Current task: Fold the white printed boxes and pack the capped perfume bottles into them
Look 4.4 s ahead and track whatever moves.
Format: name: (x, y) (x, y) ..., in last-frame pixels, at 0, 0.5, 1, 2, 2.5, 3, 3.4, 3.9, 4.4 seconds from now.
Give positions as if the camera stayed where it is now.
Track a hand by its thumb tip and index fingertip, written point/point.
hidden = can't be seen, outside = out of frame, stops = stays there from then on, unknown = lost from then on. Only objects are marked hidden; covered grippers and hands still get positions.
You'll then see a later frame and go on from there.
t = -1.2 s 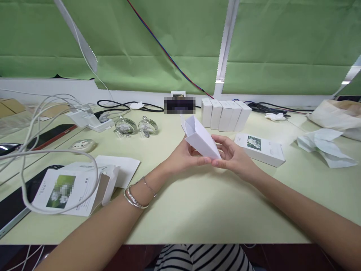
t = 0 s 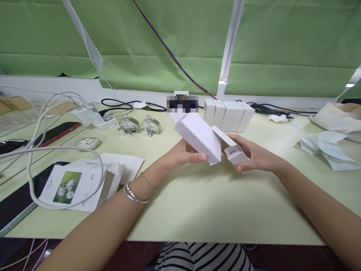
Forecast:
plain white cardboard liner: (198, 136) (197, 133) (203, 140) (199, 141) (198, 123) (207, 127) (209, 131) (209, 137) (207, 135)
white printed box with flower picture: (234, 151) (225, 153) (227, 151) (226, 151) (199, 141) (207, 145) stops
left hand: (211, 158)/(214, 140) (213, 154)/(209, 135) (217, 164)/(216, 140) (218, 169)/(222, 148) (200, 140)/(184, 117) (205, 145)/(195, 123) (204, 143)/(203, 130) (199, 139)/(201, 141) (199, 134)/(194, 122)
right hand: (234, 169)/(220, 136) (228, 176)/(218, 139) (223, 172)/(218, 137) (223, 170)/(218, 135) (212, 140)/(208, 130) (214, 147)/(224, 123) (215, 148)/(224, 125) (217, 148)/(226, 140) (216, 144)/(222, 139)

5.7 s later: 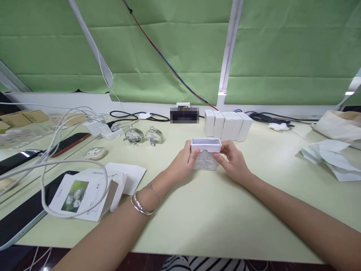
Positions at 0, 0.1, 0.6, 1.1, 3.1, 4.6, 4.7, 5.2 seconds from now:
plain white cardboard liner: (206, 145) (206, 145) (228, 128) (236, 132) stops
white printed box with flower picture: (205, 157) (206, 157) (228, 141) (233, 141) (236, 138) stops
round glass perfume bottle: (134, 135) (134, 135) (134, 135) (134, 135) (129, 111) (209, 163) (210, 161) (212, 160)
left hand: (199, 147)/(200, 145) (201, 147)/(199, 144) (201, 159)/(193, 141) (201, 161)/(194, 141) (138, 106)/(134, 103) unknown
right hand: (214, 154)/(218, 151) (214, 153)/(219, 151) (235, 140)/(238, 127) (241, 135)/(245, 129) (210, 167)/(209, 171) (207, 167)/(208, 158) (207, 166)/(208, 158) (211, 164)/(214, 158)

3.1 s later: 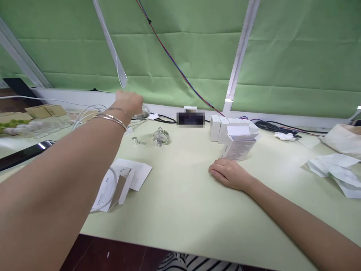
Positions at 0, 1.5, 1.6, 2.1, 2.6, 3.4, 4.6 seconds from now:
round glass perfume bottle: (142, 112) (213, 166) (214, 164) (216, 164) (216, 166) (216, 165) (218, 169)
small perfume spray pump: (142, 143) hidden hidden hidden (216, 151) (219, 158) (219, 158)
right hand: (213, 171)/(212, 174) (211, 171)/(212, 162) (211, 169)/(212, 161) (215, 168)/(218, 162) (214, 169)/(216, 163) (213, 170)/(212, 161) (222, 161)/(219, 160)

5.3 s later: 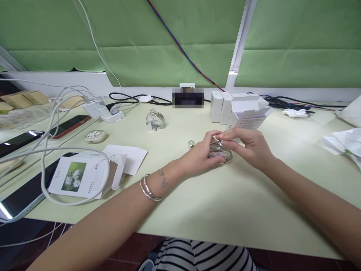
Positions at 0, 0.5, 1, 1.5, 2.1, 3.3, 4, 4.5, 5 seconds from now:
round glass perfume bottle: (220, 153) (220, 153) (220, 153) (220, 153) (218, 151) (216, 151) (216, 147) stops
silver perfume cap: (191, 145) (191, 145) (191, 145) (191, 145) hidden (216, 140) (215, 140) (216, 137) (215, 136)
left hand: (225, 160)/(223, 135) (226, 159)/(223, 134) (226, 160)/(222, 134) (224, 157)/(223, 132) (198, 147)/(198, 136) (221, 154)/(223, 134) (218, 153)/(216, 123) (218, 152)/(215, 126) (217, 152)/(213, 148)
right hand: (224, 142)/(222, 144) (225, 142)/(221, 143) (225, 142)/(221, 143) (225, 142)/(219, 142) (216, 159)/(212, 137) (213, 158)/(214, 148) (217, 155)/(213, 131) (220, 151)/(223, 129) (238, 125)/(258, 111)

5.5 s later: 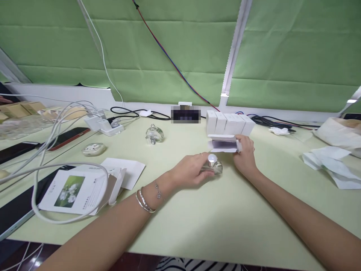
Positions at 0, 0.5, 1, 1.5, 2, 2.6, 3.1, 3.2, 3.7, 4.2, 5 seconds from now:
plain white cardboard liner: (224, 147) (215, 161) (214, 163) (211, 159) (209, 150) (212, 147) (208, 145) (209, 145) (212, 145) stops
white printed box with flower picture: (225, 145) (215, 155) (213, 152) (212, 152) (209, 157) (210, 157) (208, 156) (208, 156) (212, 156) stops
round glass perfume bottle: (212, 166) (211, 155) (210, 154) (212, 152) (208, 146) hidden hidden hidden hidden hidden hidden
silver perfume cap: (212, 159) (199, 157) (198, 154) (209, 145) (206, 140) hidden hidden hidden hidden hidden hidden
left hand: (213, 172)/(215, 163) (212, 162)/(215, 149) (211, 160)/(210, 144) (210, 162)/(213, 142) (209, 151)/(210, 132) (208, 149)/(211, 143) (205, 148)/(202, 137) (202, 147)/(196, 132) (204, 151)/(203, 143) (203, 150)/(202, 148) (204, 151)/(204, 142)
right hand: (236, 151)/(230, 141) (227, 156)/(217, 147) (221, 157)/(217, 149) (215, 162)/(216, 155) (213, 162)/(211, 152) (214, 162)/(211, 152) (214, 161)/(212, 153) (215, 160)/(213, 153) (219, 157)/(222, 145) stops

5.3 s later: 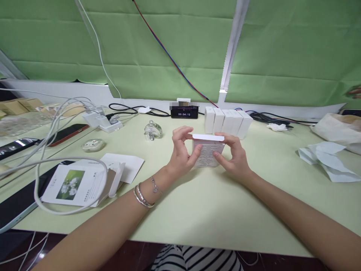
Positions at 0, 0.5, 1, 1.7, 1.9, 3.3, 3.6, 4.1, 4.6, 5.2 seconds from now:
left hand: (201, 146)/(192, 131) (196, 142)/(199, 139) (197, 141)/(200, 140) (197, 142)/(200, 141) (197, 142)/(200, 142) (198, 142)/(199, 142) (199, 145)/(202, 141) (202, 148)/(199, 142) (196, 142)/(197, 141) (195, 142)/(199, 143)
right hand: (215, 153)/(219, 142) (215, 153)/(220, 143) (216, 153)/(221, 144) (224, 147)/(219, 144) (224, 147)/(219, 145) (224, 145)/(220, 145) (220, 151)/(219, 141) (218, 153)/(216, 146) (224, 145)/(219, 143) (224, 146)/(219, 145)

